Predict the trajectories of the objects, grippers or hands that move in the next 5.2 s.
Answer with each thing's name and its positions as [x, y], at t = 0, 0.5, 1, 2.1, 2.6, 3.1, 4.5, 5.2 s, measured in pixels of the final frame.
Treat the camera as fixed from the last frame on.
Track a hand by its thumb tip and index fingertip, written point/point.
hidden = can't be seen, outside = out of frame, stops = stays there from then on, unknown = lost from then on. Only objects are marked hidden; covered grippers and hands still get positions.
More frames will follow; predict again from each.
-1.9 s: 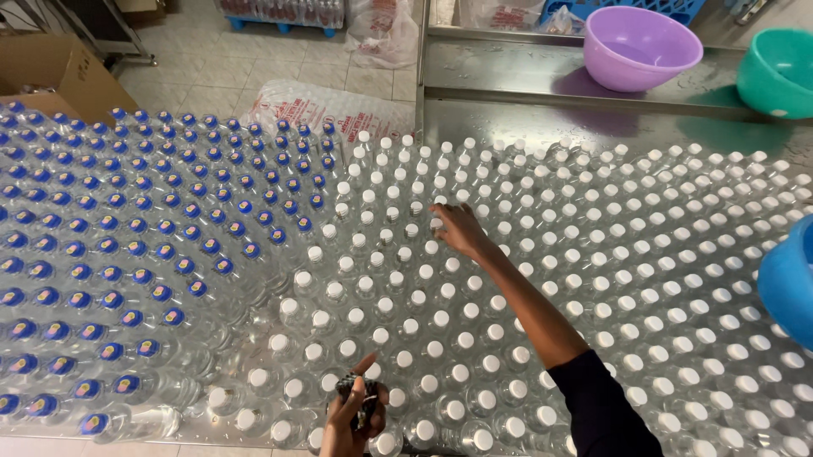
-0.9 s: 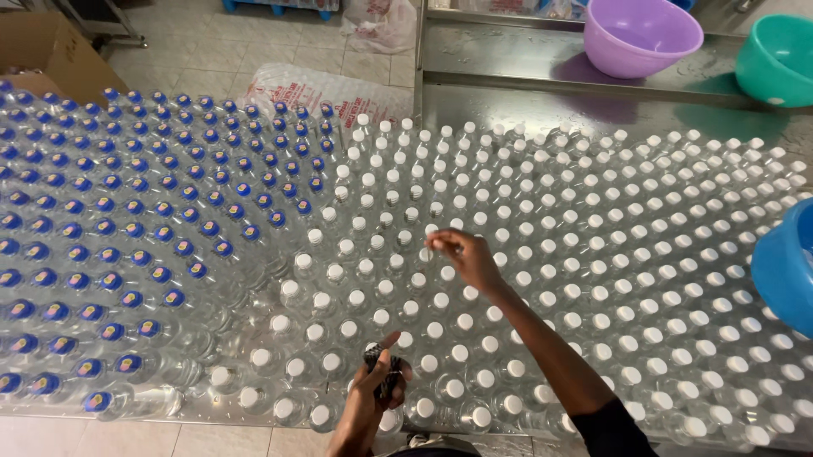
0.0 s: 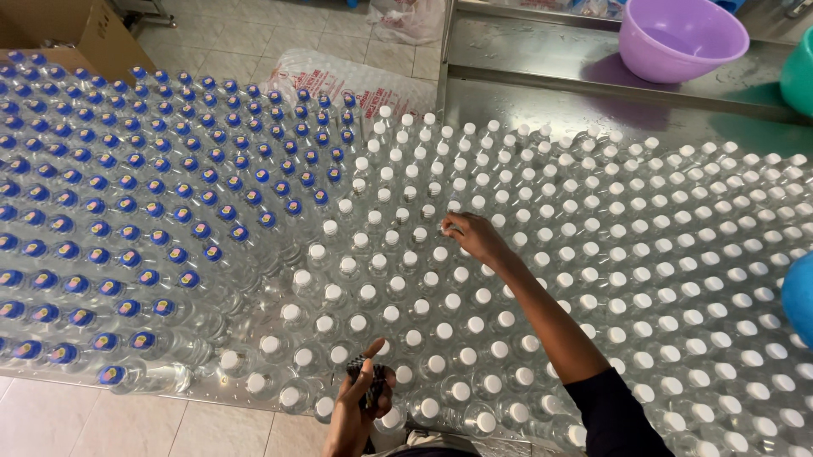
bundle of black-printed plastic cap seals: [367, 381] [362, 380] [368, 377] [392, 371] [370, 373] [367, 373] [359, 378] [384, 393]
clear plastic cap seal: hidden hidden hidden [410, 333] [436, 248] [441, 245] [429, 278] hidden
left hand: [367, 361]/[382, 341] [362, 361]/[377, 343] [369, 358]/[384, 340] [394, 352]/[409, 331] [369, 355]/[385, 335] [367, 354]/[383, 334] [358, 361]/[375, 338] [391, 383]/[404, 351]
right hand: [445, 233]/[446, 228] [446, 234]/[437, 211] [452, 240]/[439, 226] [416, 342]/[410, 326] [441, 244]/[433, 234] [442, 242]/[436, 235] [432, 286]/[417, 269] [391, 406]/[392, 386]

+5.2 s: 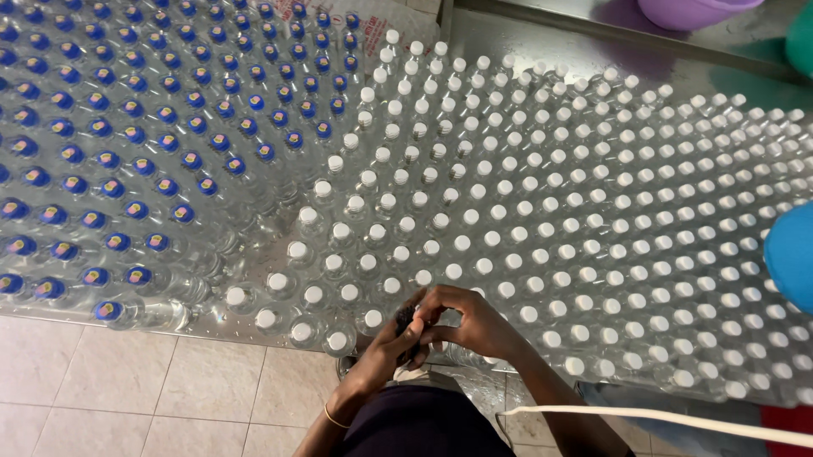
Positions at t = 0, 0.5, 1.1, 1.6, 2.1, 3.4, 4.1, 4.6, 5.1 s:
bundle of black-printed plastic cap seals: [409, 328] [424, 333] [404, 323] [423, 312] [435, 312] [383, 358] [397, 361] [447, 373] [451, 342]
clear plastic cap seal: hidden [442, 318] [475, 214] [476, 214] hidden hidden hidden hidden hidden
left hand: [419, 318]/[426, 288] [435, 322]/[451, 302] [409, 306]/[420, 287] [427, 293]/[435, 278] [438, 294]/[440, 279] [384, 342]/[396, 316] [402, 349]/[412, 318] [459, 368]/[480, 348] [453, 330]/[462, 307]
right hand: [418, 339]/[419, 321] [449, 325]/[447, 312] [482, 210]/[474, 201] [473, 224]/[478, 207] [451, 228]/[434, 206] [445, 231]/[429, 207] [445, 320]/[442, 301] [458, 374]/[457, 362] [503, 264]/[497, 253]

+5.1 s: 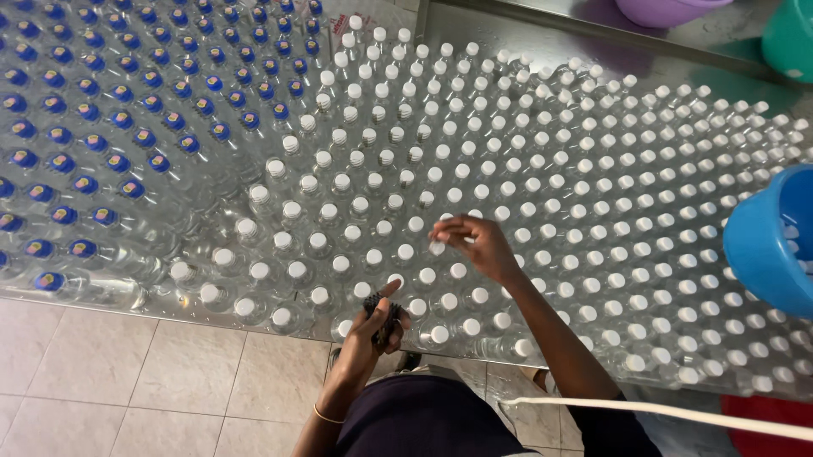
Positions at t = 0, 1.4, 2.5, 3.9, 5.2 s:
bundle of black-printed plastic cap seals: [384, 315] [378, 309] [376, 304] [362, 305] [371, 306]
clear plastic cap seal: [437, 241] [449, 219] hidden hidden hidden
left hand: [383, 301]/[399, 282] [382, 292]/[393, 276] [378, 289]/[391, 271] [359, 293]/[374, 277] [369, 295]/[384, 279]
right hand: [439, 238]/[435, 229] [447, 230]/[445, 208] [423, 226]/[418, 212] [420, 217]/[411, 214] [415, 250]/[412, 206]

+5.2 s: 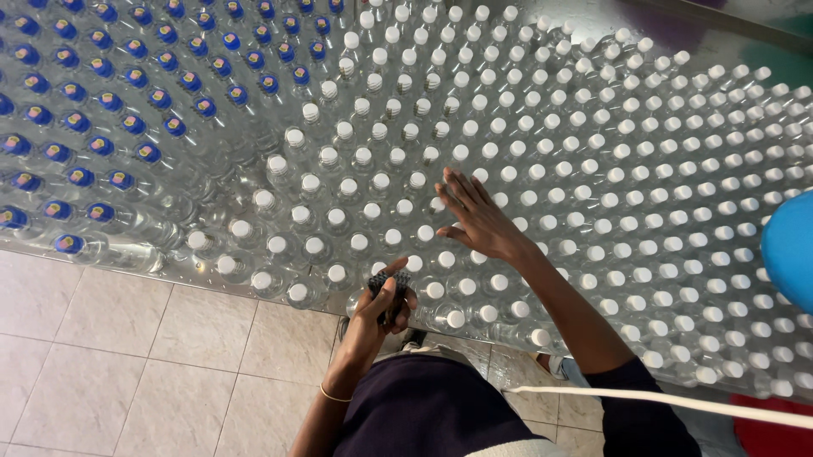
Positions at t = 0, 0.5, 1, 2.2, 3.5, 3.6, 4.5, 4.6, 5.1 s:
bundle of black-printed plastic cap seals: [389, 291] [405, 303] [410, 303] [369, 290] [415, 300] [412, 299] [409, 296] [407, 298] [416, 312]
clear plastic cap seal: hidden hidden [426, 288] [424, 234] hidden hidden hidden hidden hidden
clear plastic cap seal: hidden hidden hidden hidden [439, 283] [451, 259] [460, 229] [459, 229] hidden
left hand: [388, 280]/[404, 263] [416, 294]/[418, 267] [418, 291]/[440, 281] [364, 278]/[383, 261] [423, 289]/[439, 277] [422, 278]/[447, 304] [414, 275]/[438, 306] [409, 284]/[427, 272] [425, 305]/[431, 280]
right hand: [436, 233]/[436, 186] [416, 316]/[411, 292] [426, 302]/[425, 276] [424, 238]/[425, 227] [444, 288]/[444, 271] [463, 258]/[460, 244] [460, 240]/[464, 232] [461, 241]/[466, 229] [429, 319]/[431, 304]

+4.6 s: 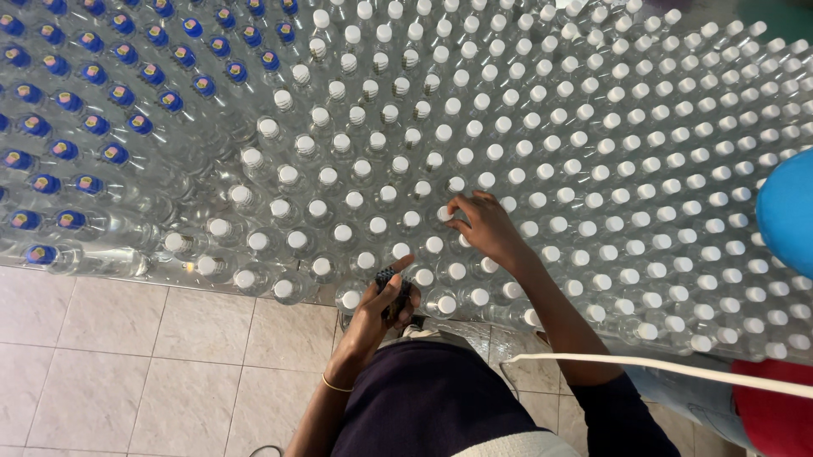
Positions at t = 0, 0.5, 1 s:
bundle of black-printed plastic cap seals: [393, 289] [403, 303] [370, 306]
left hand: [393, 276]/[412, 262] [410, 296]/[418, 269] [373, 295]/[387, 271]
right hand: [449, 225]/[452, 213] [416, 310]/[417, 294] [414, 258]/[411, 244]

